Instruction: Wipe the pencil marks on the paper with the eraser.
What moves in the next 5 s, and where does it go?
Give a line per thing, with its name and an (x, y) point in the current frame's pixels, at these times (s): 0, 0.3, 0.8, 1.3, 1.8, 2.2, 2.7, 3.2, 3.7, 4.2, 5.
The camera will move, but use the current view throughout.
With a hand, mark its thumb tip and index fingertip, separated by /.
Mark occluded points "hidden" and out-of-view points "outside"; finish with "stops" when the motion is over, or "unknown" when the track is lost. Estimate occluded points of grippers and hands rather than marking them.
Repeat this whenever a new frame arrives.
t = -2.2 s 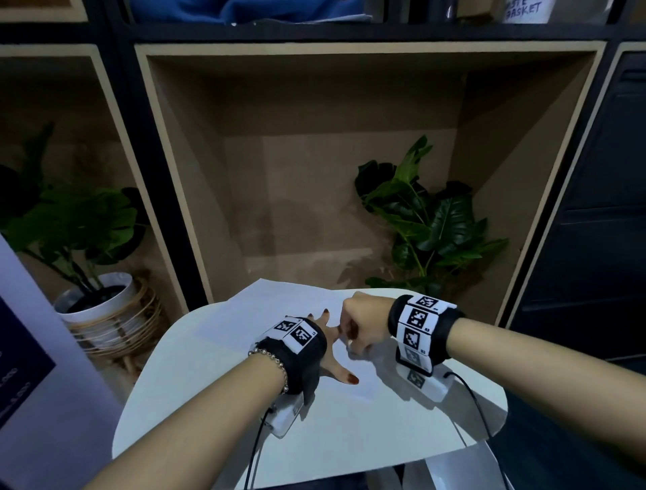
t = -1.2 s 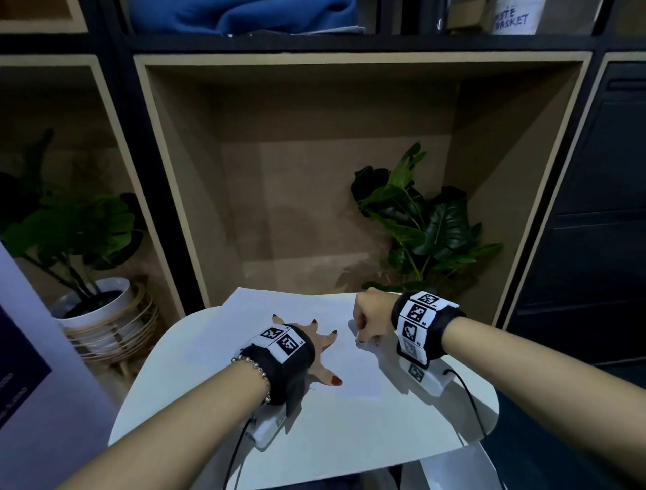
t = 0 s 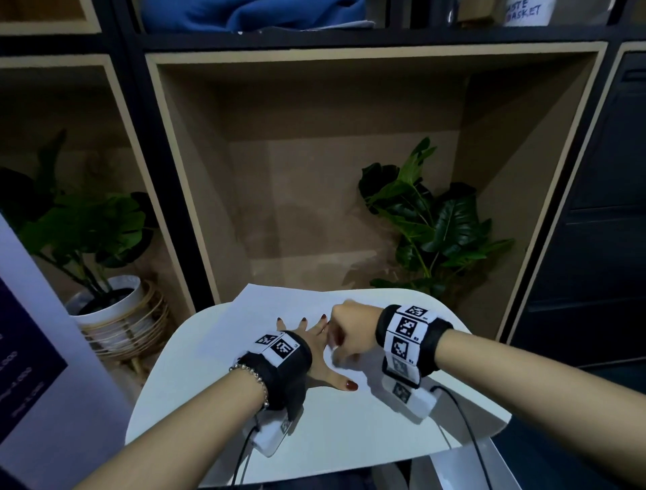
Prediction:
small white eraser: hidden hidden hidden hidden hidden hidden hidden (329, 341) (339, 363) (332, 351) (341, 334)
left hand: (354, 386)/(336, 323) (353, 385)/(334, 321) (353, 385)/(333, 322) (321, 373)/(333, 330) (313, 385)/(331, 346) (314, 380)/(328, 346) (314, 385)/(335, 351) (320, 380)/(326, 324) (317, 385)/(332, 318) (318, 383)/(329, 323) (314, 391)/(321, 317)
right hand: (337, 359)/(345, 355) (339, 358)/(347, 354) (339, 359)/(350, 354) (343, 353)/(350, 347) (329, 357)/(335, 354) (325, 368)/(334, 363) (330, 371)/(340, 366) (329, 345)/(332, 338) (337, 364)/(339, 358) (330, 353)/(332, 348) (339, 334)/(342, 330)

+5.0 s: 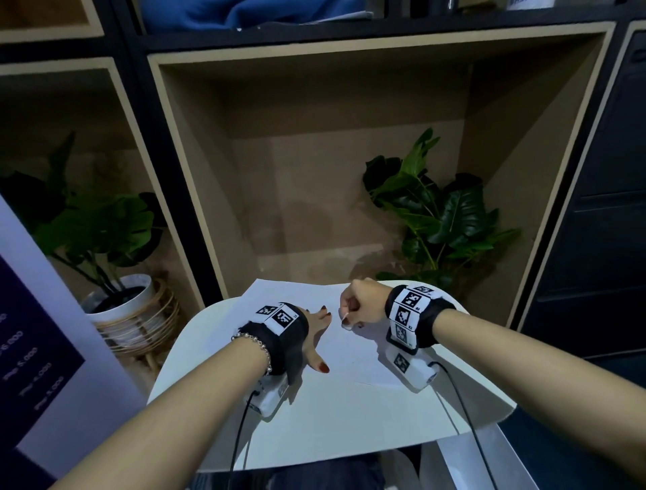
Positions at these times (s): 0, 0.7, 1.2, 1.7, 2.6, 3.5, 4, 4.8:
small white eraser: (346, 325) (343, 325) (344, 342) (358, 360) (342, 359) (358, 328) (353, 328) (357, 360)
white sheet of paper: (307, 330) (308, 330) (307, 330) (309, 330) (307, 331) (317, 341) (319, 347) (320, 350)
left hand: (321, 382)/(327, 310) (319, 378)/(329, 310) (318, 375)/(331, 310) (320, 370)/(330, 309) (321, 379)/(338, 321) (357, 373)/(342, 326) (356, 381)/(347, 315) (331, 397)/(349, 316)
right hand: (345, 325)/(347, 322) (341, 329)/(344, 323) (344, 347)/(347, 341) (357, 362)/(356, 358) (341, 361)/(340, 356) (359, 334)/(360, 325) (354, 328)/(355, 326) (355, 360)/(358, 359)

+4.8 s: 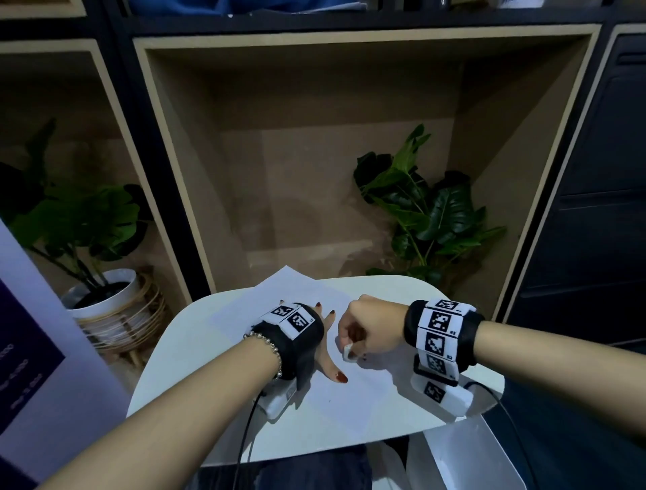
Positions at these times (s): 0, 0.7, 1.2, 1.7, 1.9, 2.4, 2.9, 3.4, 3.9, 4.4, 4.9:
small white eraser: (348, 353) (346, 345) (365, 346) (363, 335) (379, 330) (374, 329) (373, 343) (374, 343) (378, 364) (385, 354) (395, 336)
white sheet of paper: (311, 343) (312, 340) (311, 342) (310, 342) (310, 343) (323, 338) (324, 342) stops
left hand: (321, 390)/(340, 310) (320, 388)/(339, 307) (330, 379)/(334, 307) (325, 384)/(333, 308) (329, 390)/(332, 304) (362, 371)/(367, 316) (365, 380)/(374, 322) (361, 384)/(373, 322) (361, 385)/(371, 316) (355, 389)/(371, 315) (355, 391)/(373, 316)
right hand: (345, 353)/(349, 351) (346, 347)/(348, 344) (368, 341)/(366, 344) (365, 337)/(364, 336) (377, 332)/(378, 329) (374, 328)/(378, 327) (373, 341)/(373, 340) (375, 339)/(376, 341) (377, 365)/(383, 361) (386, 354)/(391, 353) (394, 333)/(399, 333)

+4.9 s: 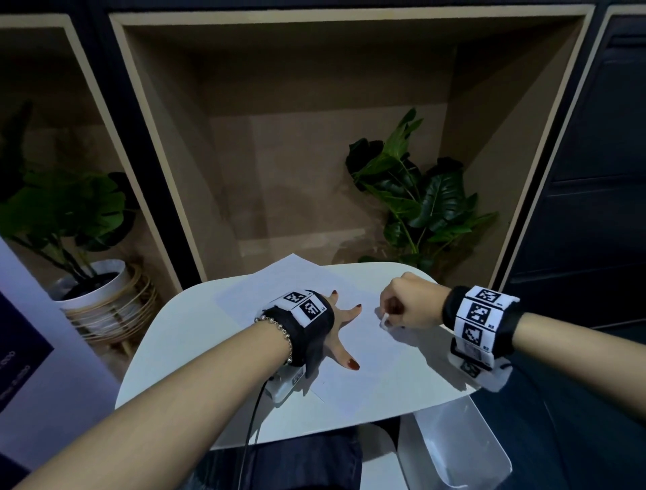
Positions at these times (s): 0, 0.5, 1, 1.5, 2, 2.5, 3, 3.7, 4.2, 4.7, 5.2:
small white eraser: (385, 321) (361, 340) (370, 332) (365, 321) (398, 315) (407, 333) (406, 337) (398, 344) (393, 356) (403, 334) (400, 351)
left hand: (345, 376)/(363, 302) (338, 377)/(368, 316) (348, 373)/(363, 303) (344, 375)/(366, 307) (353, 371)/(360, 301) (359, 380)/(365, 311) (390, 372)/(402, 320) (385, 376)/(408, 320) (383, 379)/(408, 327) (383, 378)/(407, 320) (382, 377)/(393, 312)
right hand: (384, 318)/(388, 318) (360, 337)/(356, 342) (374, 328)/(372, 338) (366, 320)/(361, 323) (398, 317)/(404, 318) (411, 331)/(411, 334) (408, 335)/(412, 337) (397, 344)/(405, 345) (391, 355)/(400, 355) (404, 334)/(409, 334) (401, 343)/(403, 345)

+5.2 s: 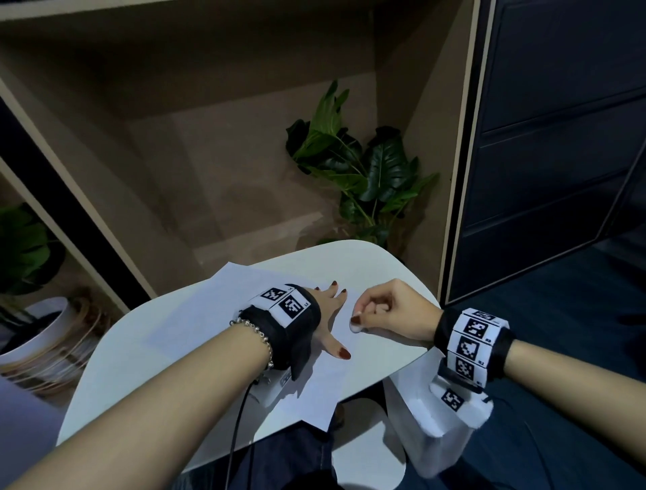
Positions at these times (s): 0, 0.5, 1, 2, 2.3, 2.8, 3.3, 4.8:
small white eraser: (356, 326) (360, 306) (352, 319) (349, 312) (345, 313) (340, 323) (340, 306) (363, 286)
left hand: (344, 356)/(347, 289) (343, 355)/(347, 289) (344, 355)/(347, 288) (345, 355)/(342, 288) (343, 354)/(332, 285) (344, 354)/(332, 285) (344, 355)/(333, 285) (345, 357)/(324, 287)
right hand: (355, 319)/(358, 320) (360, 302)/(364, 302) (350, 314)/(354, 314) (350, 308)/(351, 308) (346, 306)/(348, 308) (339, 316)/(340, 317) (341, 301)/(344, 303) (366, 281)/(366, 284)

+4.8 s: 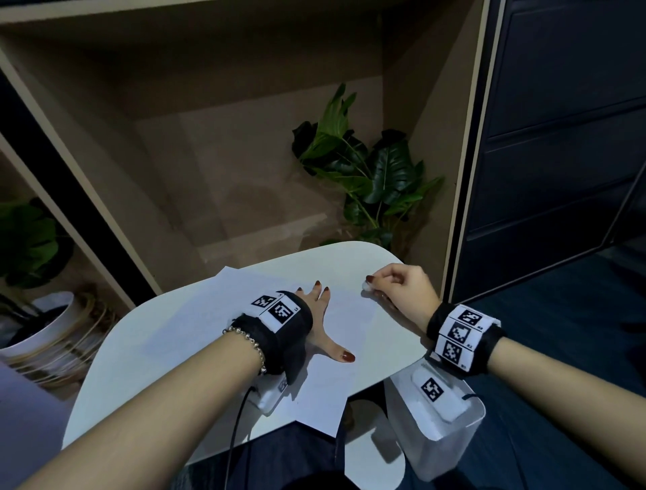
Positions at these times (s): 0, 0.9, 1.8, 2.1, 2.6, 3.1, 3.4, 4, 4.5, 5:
small white eraser: (367, 287) (356, 301) (345, 307) (338, 311) (349, 299) (343, 303) (345, 302) (339, 310) (342, 301) (343, 305)
right hand: (371, 282)/(370, 285) (356, 294)/(359, 296) (345, 303)/(347, 305) (338, 304)/(339, 307) (348, 301)/(349, 301) (341, 299)/(346, 301) (346, 297)/(348, 300) (341, 301)/(338, 303) (340, 295)/(348, 297) (342, 299)/(346, 297)

